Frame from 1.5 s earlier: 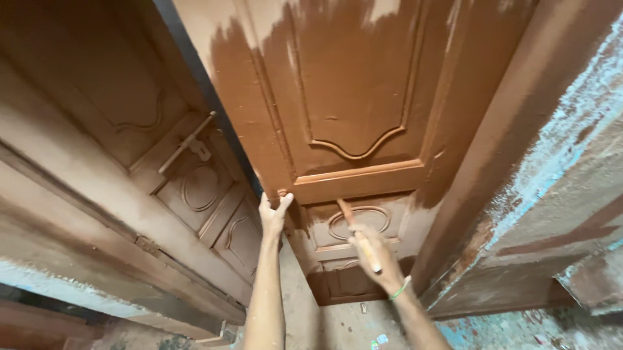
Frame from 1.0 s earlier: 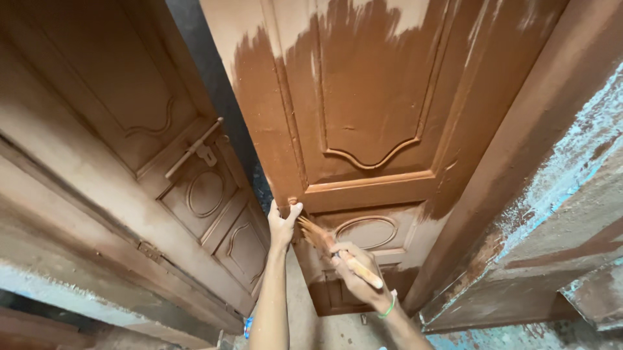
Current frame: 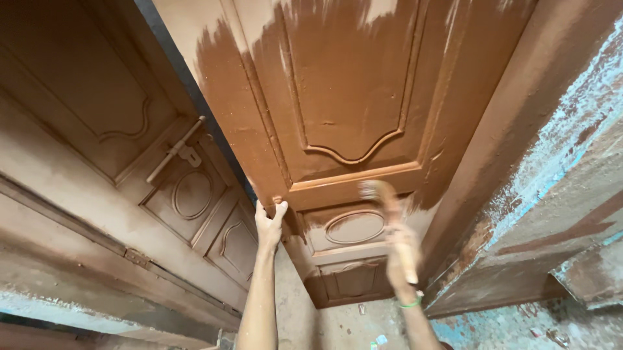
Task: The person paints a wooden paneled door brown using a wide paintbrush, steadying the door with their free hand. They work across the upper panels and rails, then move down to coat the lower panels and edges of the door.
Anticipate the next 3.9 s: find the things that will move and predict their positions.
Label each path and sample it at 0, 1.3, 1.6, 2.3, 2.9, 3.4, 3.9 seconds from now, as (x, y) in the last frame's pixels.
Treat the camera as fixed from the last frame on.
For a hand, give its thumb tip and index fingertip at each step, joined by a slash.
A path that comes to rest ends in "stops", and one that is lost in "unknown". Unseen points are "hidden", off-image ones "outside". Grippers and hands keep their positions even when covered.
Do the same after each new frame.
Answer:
wide paintbrush: (397, 229) (339, 264) (428, 227) (396, 209) (313, 236) (426, 194) (311, 236)
left hand: (284, 204)/(275, 194) (283, 203)/(274, 193) (283, 203)/(274, 193) (284, 204)/(275, 194) (284, 204)/(276, 195) (288, 203)/(279, 194) (297, 203)/(287, 194)
right hand: (390, 238)/(386, 238) (340, 278)/(338, 266) (420, 235)/(425, 226) (390, 222)/(386, 217) (318, 253)/(314, 243) (405, 210)/(413, 204) (314, 246)/(312, 236)

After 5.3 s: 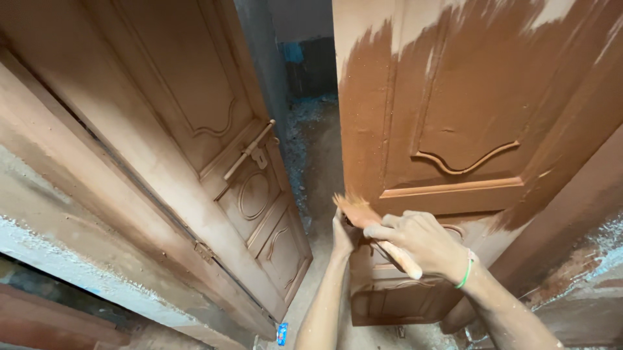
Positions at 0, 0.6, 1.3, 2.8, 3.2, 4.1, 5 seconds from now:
wide paintbrush: (378, 231) (394, 164) (409, 74) (385, 142) (438, 14) (420, 134) (416, 194)
left hand: (356, 212)/(357, 202) (370, 214)/(358, 203) (365, 212)/(354, 202) stops
right hand: (387, 247)/(371, 235) (405, 191)/(388, 177) (417, 104)/(402, 84) (384, 151)/(383, 149) (420, 24)/(425, 13) (415, 155)/(422, 139) (402, 198)/(414, 183)

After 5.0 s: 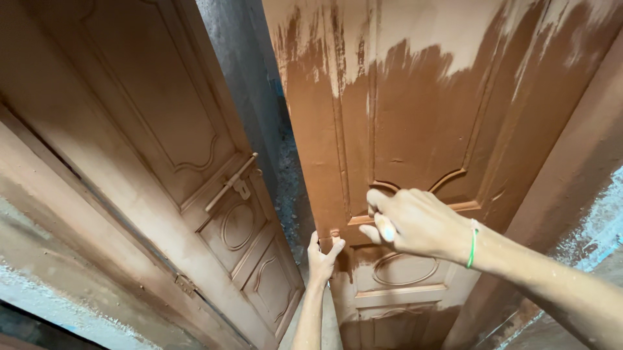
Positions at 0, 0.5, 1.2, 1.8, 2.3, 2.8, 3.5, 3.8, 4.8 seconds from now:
wide paintbrush: (381, 220) (388, 124) (361, 168) (468, 253) (380, 298) (503, 272) (474, 281) (450, 305) (495, 292)
left hand: (343, 242)/(332, 229) (343, 242)/(332, 229) (342, 244)/(333, 231) (335, 246)/(326, 235) (325, 245)/(316, 235) (313, 244)/(306, 237) (305, 244)/(297, 237) (304, 244)/(296, 237) (315, 245)/(307, 237)
right hand: (367, 224)/(379, 209) (379, 133)/(384, 121) (372, 191)/(358, 180) (463, 258)/(470, 248) (385, 307)/(382, 300) (490, 281)/(501, 275) (467, 293)/(474, 281) (445, 311)/(450, 303) (492, 292)/(492, 291)

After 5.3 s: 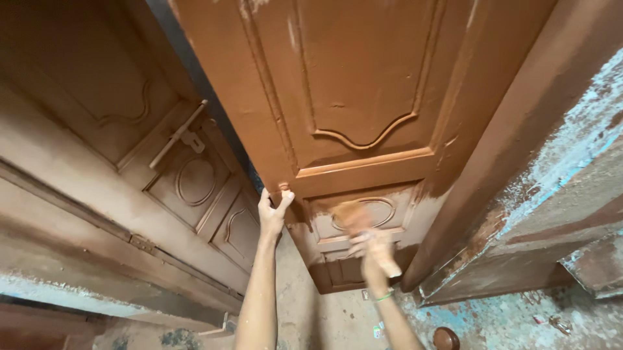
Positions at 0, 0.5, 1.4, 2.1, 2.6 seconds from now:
wide paintbrush: (365, 236) (357, 242) (339, 251) (347, 262) (345, 219)
left hand: (290, 194)/(284, 185) (298, 194)/(291, 181) (298, 196)/(293, 182) (296, 196)/(290, 183) (283, 186)/(302, 182)
right hand: (366, 235)/(361, 232) (364, 242)/(357, 236) (336, 257)/(337, 252) (339, 263)/(340, 258) (340, 236)/(343, 223)

